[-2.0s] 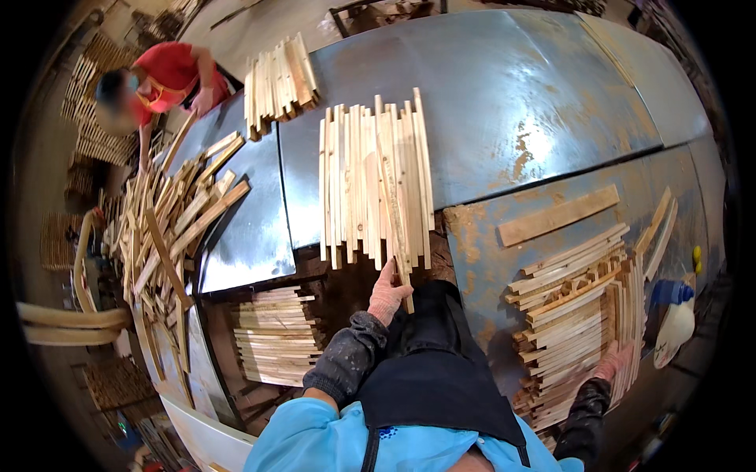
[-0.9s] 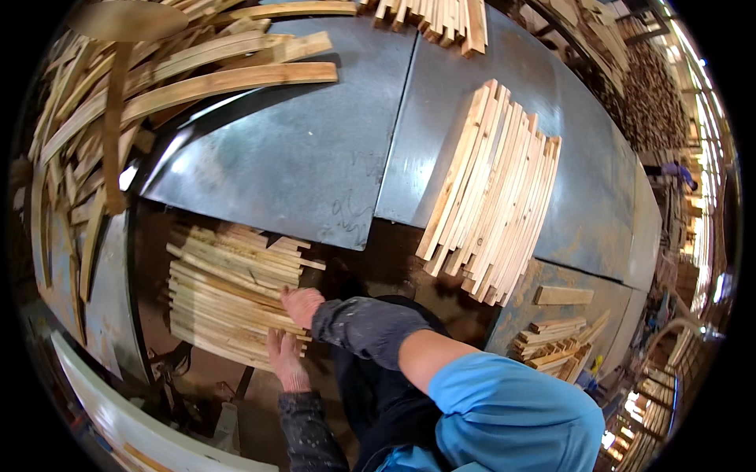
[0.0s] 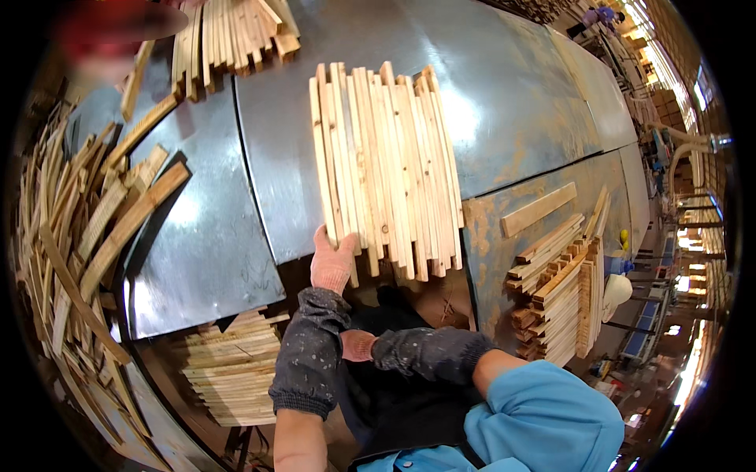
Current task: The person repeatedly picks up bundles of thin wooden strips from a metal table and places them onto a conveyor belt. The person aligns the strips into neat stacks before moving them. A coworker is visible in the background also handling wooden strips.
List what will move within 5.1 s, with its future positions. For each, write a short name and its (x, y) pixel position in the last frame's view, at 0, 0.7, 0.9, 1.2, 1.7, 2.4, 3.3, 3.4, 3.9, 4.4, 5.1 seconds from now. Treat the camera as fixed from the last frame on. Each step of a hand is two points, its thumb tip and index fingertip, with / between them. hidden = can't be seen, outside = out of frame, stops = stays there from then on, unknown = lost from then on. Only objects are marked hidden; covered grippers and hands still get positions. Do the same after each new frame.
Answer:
thin reddish wooden strip: hidden (366, 168) (373, 174) (394, 181) (504, 205) (568, 281) (563, 296) (567, 294) (588, 296) stops
thin pale wooden strip: (323, 165) (324, 194) (322, 197) (313, 170) (311, 168) (308, 161) (302, 162) (303, 164) (331, 166) (331, 182) (331, 182)
wooden strip with a brown face: hidden hidden hidden hidden hidden hidden hidden hidden hidden (407, 184) (436, 187)
handful of thin wooden strips: hidden hidden hidden hidden hidden hidden hidden hidden (440, 168) (435, 167) (460, 169)
left hand: (352, 237)/(326, 229) (368, 295)/(350, 284) (381, 300)/(359, 288) (350, 261)/(335, 249) (334, 245)/(313, 228) (329, 228)/(307, 213) (337, 238)/(290, 229) (335, 239)/(289, 229) (355, 247)/(318, 235) (424, 273)/(423, 276) (450, 255)/(447, 257)
right hand: (333, 351)/(329, 338) (341, 247)/(348, 222) (340, 248)/(347, 222) (399, 234)/(395, 211) (493, 249)/(498, 231) (551, 326)/(559, 315) (569, 331)/(577, 328) (568, 324)/(577, 319) (465, 249)/(465, 229) (427, 229)/(431, 205) (462, 233)/(451, 219)

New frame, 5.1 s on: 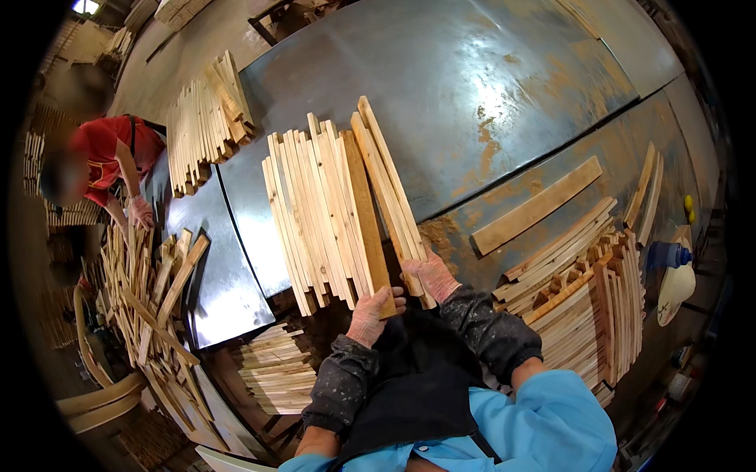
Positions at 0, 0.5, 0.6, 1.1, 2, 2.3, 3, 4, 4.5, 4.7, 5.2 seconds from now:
large bundle of pale wooden strips: (319, 218) (319, 218) (319, 218) (319, 218) (334, 214) (334, 214) (314, 273) outside outside outside outside
thin pale wooden strip: (282, 238) (282, 238) (282, 238) (282, 238) (283, 238) (282, 236) (277, 321) outside hidden hidden hidden
wooden strip with a brown face: (367, 224) (355, 244) (352, 247) (377, 242) hidden hidden hidden hidden hidden hidden hidden
handful of thin wooden strips: (393, 198) (385, 200) (380, 202) (363, 201) hidden hidden hidden hidden hidden hidden hidden
left hand: (387, 288)/(393, 288) (381, 324)/(383, 306) (380, 326)/(382, 308) (366, 332)/(363, 314) (296, 250)/(287, 239) (304, 237)/(286, 226) (297, 307)/(281, 292) outside outside outside outside
right hand: (404, 263)/(404, 247) (396, 270)/(408, 246) (388, 273)/(405, 245) (412, 251)/(414, 216) (393, 207)/(406, 208) (385, 191)/(409, 195) (363, 229)/(372, 224) outside outside outside outside

